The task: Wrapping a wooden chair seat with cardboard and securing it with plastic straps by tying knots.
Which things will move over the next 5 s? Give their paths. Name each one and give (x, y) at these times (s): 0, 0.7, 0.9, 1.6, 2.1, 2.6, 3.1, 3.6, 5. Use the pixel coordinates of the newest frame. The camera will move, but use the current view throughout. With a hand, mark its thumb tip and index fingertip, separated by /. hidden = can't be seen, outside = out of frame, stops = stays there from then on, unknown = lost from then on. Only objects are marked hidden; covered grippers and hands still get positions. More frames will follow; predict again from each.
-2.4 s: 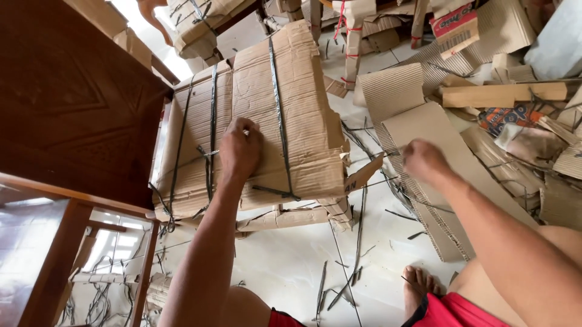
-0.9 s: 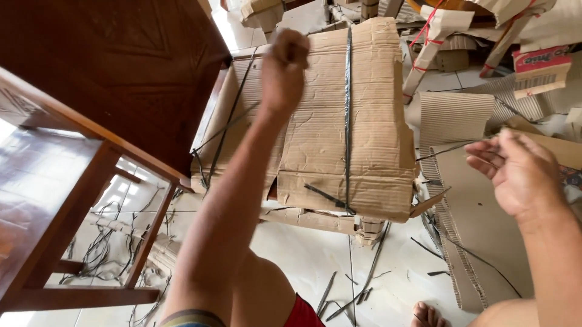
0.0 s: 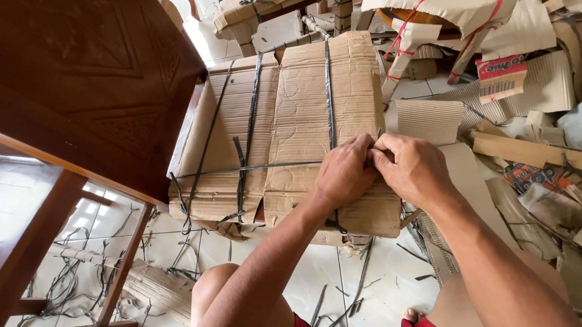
left hand: (375, 167)/(372, 151) (370, 156)/(370, 151) (374, 156)/(370, 139) (366, 157)/(359, 155) (366, 154)/(360, 155) (365, 152)/(361, 153) (360, 141)/(349, 131) (367, 170)/(362, 164) (364, 153)/(355, 157)
right hand: (371, 153)/(379, 158) (371, 148)/(374, 146) (375, 143)/(378, 148) (387, 160)/(384, 162) (389, 165)/(388, 160) (382, 168)/(376, 165) (381, 167)/(376, 169) (378, 163)/(374, 171) (392, 165)/(391, 177)

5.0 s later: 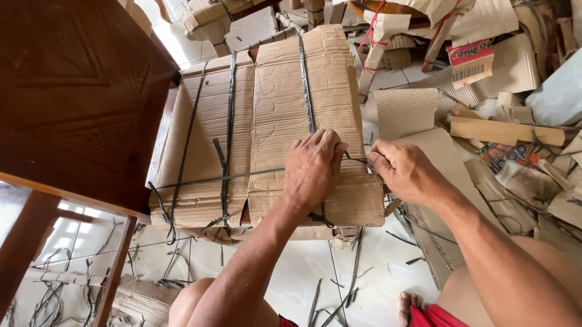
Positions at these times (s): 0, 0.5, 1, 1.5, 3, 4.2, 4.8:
black plastic tying strap: (269, 171) (285, 167) stops
left hand: (346, 145)/(336, 150) (382, 138)/(377, 142) (362, 127)/(361, 142) (359, 128)/(356, 142) (376, 162)/(376, 159) (367, 150)/(363, 149) (368, 148)/(364, 149)
right hand: (374, 155)/(374, 168) (375, 154)/(376, 166) (381, 161)/(380, 173) (377, 163)/(377, 174) (385, 145)/(375, 133) (372, 165)/(370, 161) (368, 163)/(368, 158)

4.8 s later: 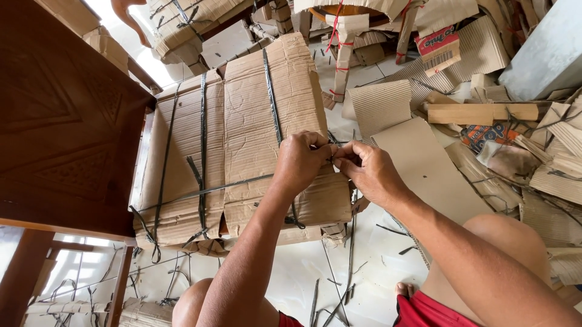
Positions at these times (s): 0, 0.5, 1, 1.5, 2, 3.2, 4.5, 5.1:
left hand: (331, 150)/(328, 151) (331, 158)/(334, 148) (331, 155)/(333, 141) (330, 154)/(330, 138) (331, 154)/(331, 139) (330, 161)/(331, 158) (319, 155)/(320, 155) (323, 157)/(323, 154)
right hand: (334, 163)/(334, 159) (339, 154)/(337, 153) (337, 158)/(338, 155) (336, 161)/(337, 157) (350, 155)/(341, 151) (339, 146)/(341, 147) (334, 139)/(339, 151) (353, 151)/(351, 166)

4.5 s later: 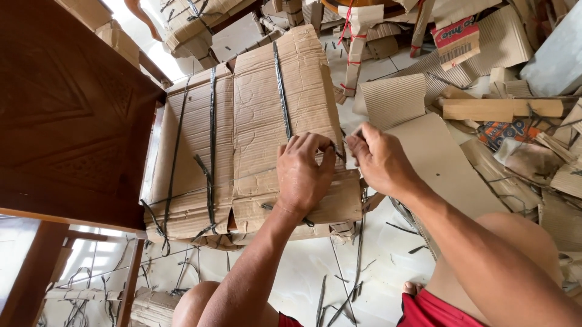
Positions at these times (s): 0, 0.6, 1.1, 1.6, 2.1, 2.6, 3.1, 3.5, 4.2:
black plastic tying strap: (260, 173) (272, 172) (270, 173) (270, 172) (272, 172) stops
left hand: (331, 151)/(332, 151) (335, 153)/(335, 150) (341, 152)/(341, 153) (339, 157)/(337, 153) (346, 149)/(348, 145) (352, 153)/(355, 150) (357, 161)/(357, 157) (356, 155)/(357, 156) (350, 152)/(343, 126)
right hand: (347, 135)/(351, 148) (365, 147)/(363, 163) (358, 122)/(359, 147) (358, 134)/(366, 148) (370, 134)/(368, 149) (371, 143)/(368, 155) (364, 140)/(364, 153) (357, 144)/(358, 143) (356, 151)/(356, 143)

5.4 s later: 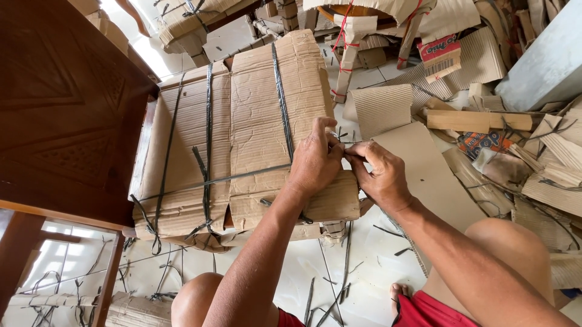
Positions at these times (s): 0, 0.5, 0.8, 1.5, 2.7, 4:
left hand: (338, 149)/(334, 125) (339, 158)/(334, 122) (340, 158)/(334, 122) (339, 157)/(334, 121) (337, 157)/(338, 126) (340, 160)/(339, 155)

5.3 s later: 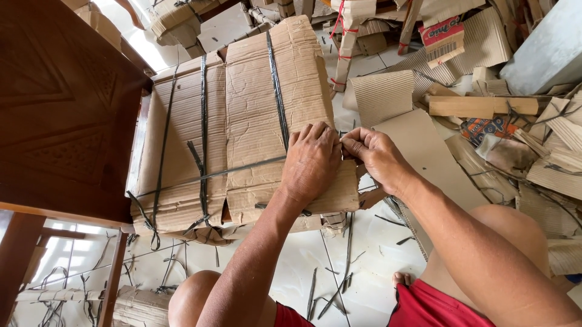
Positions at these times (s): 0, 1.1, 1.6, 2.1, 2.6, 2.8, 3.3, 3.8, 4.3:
left hand: (338, 149)/(332, 150) (332, 153)/(325, 154) stops
right hand: (344, 140)/(341, 146) (342, 151)/(342, 155) (344, 155)/(339, 156) (348, 149)/(343, 150) (334, 137)/(338, 143) (334, 138)/(338, 142) (342, 151)/(342, 152) (344, 151)/(343, 158) (346, 154)/(346, 159)

